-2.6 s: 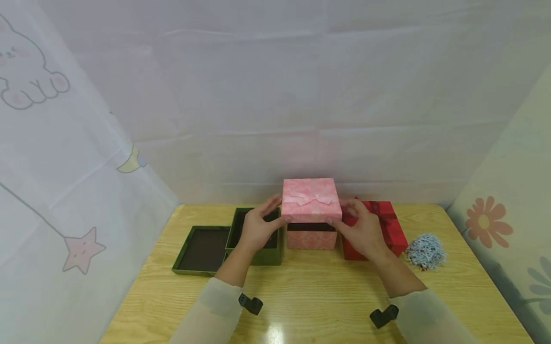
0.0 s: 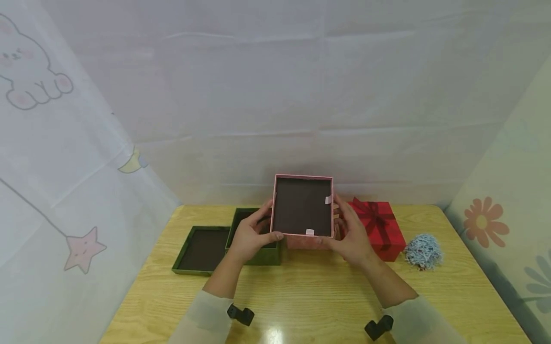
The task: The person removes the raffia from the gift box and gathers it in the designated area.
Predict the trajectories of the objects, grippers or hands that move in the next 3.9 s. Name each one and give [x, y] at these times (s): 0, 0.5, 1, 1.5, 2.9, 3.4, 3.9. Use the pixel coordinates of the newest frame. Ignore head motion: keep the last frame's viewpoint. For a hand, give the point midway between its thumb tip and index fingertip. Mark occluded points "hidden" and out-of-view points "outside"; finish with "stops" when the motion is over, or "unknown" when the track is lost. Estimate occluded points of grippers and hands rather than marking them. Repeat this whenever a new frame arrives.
pink gift box lid: [302, 205] [297, 210] [292, 217] [284, 227] [262, 260] [256, 275] [251, 285]
left hand: [270, 217] [264, 221] [260, 228] [252, 239] [228, 273] [223, 287] [219, 297]
right hand: [319, 217] [312, 223] [306, 229] [300, 240] [279, 272] [274, 286] [270, 296]

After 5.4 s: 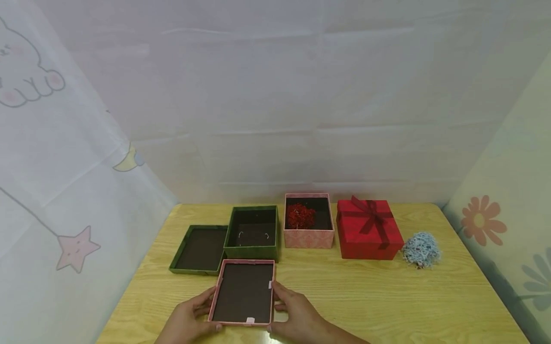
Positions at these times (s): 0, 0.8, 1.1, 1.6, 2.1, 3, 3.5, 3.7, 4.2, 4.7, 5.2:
left hand: [213, 305] [214, 292] [220, 284] [229, 271] [241, 259] [260, 240] [270, 229] [273, 225] [279, 217] [286, 215] [286, 216]
right hand: [262, 303] [270, 296] [277, 287] [287, 271] [291, 258] [294, 238] [298, 225] [298, 223] [297, 213] [296, 209] [293, 209]

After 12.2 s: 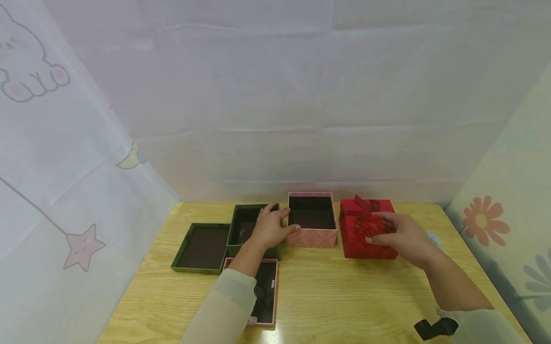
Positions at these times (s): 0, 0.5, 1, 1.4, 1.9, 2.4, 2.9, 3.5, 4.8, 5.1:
red raffia bundle: [370, 229] [388, 239] [408, 249] [425, 261] [437, 272] [444, 279] [444, 281] [447, 279] [452, 289] [452, 289]
right hand: [361, 226] [378, 236] [398, 248] [413, 259] [427, 267] [431, 272] [428, 275] [430, 269] [399, 238] [394, 236]

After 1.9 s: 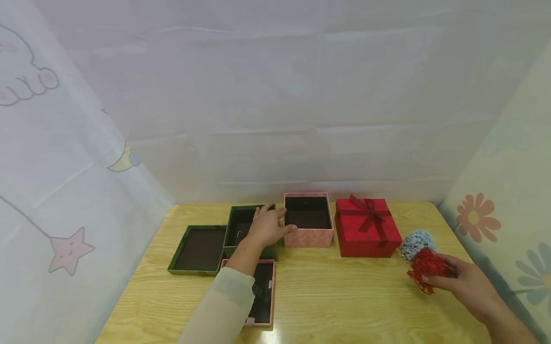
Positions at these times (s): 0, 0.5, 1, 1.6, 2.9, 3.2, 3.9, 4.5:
red raffia bundle: [428, 269] [435, 277] [436, 279] [440, 277] [450, 291] stops
right hand: [422, 265] [426, 270] [423, 272] [425, 266] [394, 237] [389, 235] [384, 234] [385, 232]

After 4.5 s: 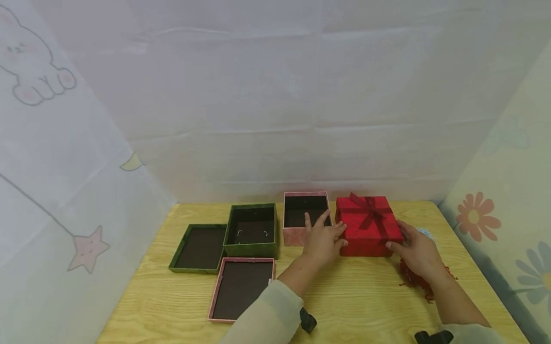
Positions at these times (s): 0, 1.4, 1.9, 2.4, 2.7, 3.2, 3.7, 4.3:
red gift box lid with bow: [368, 217] [365, 212] [359, 214] [349, 217] [339, 222] [331, 227] [321, 235] [313, 247]
left hand: [340, 232] [327, 221] [315, 223] [305, 225] [300, 227] [294, 233] [286, 239] [280, 256]
right hand: [384, 231] [388, 224] [381, 221] [370, 226] [363, 229] [353, 233] [343, 241] [332, 258]

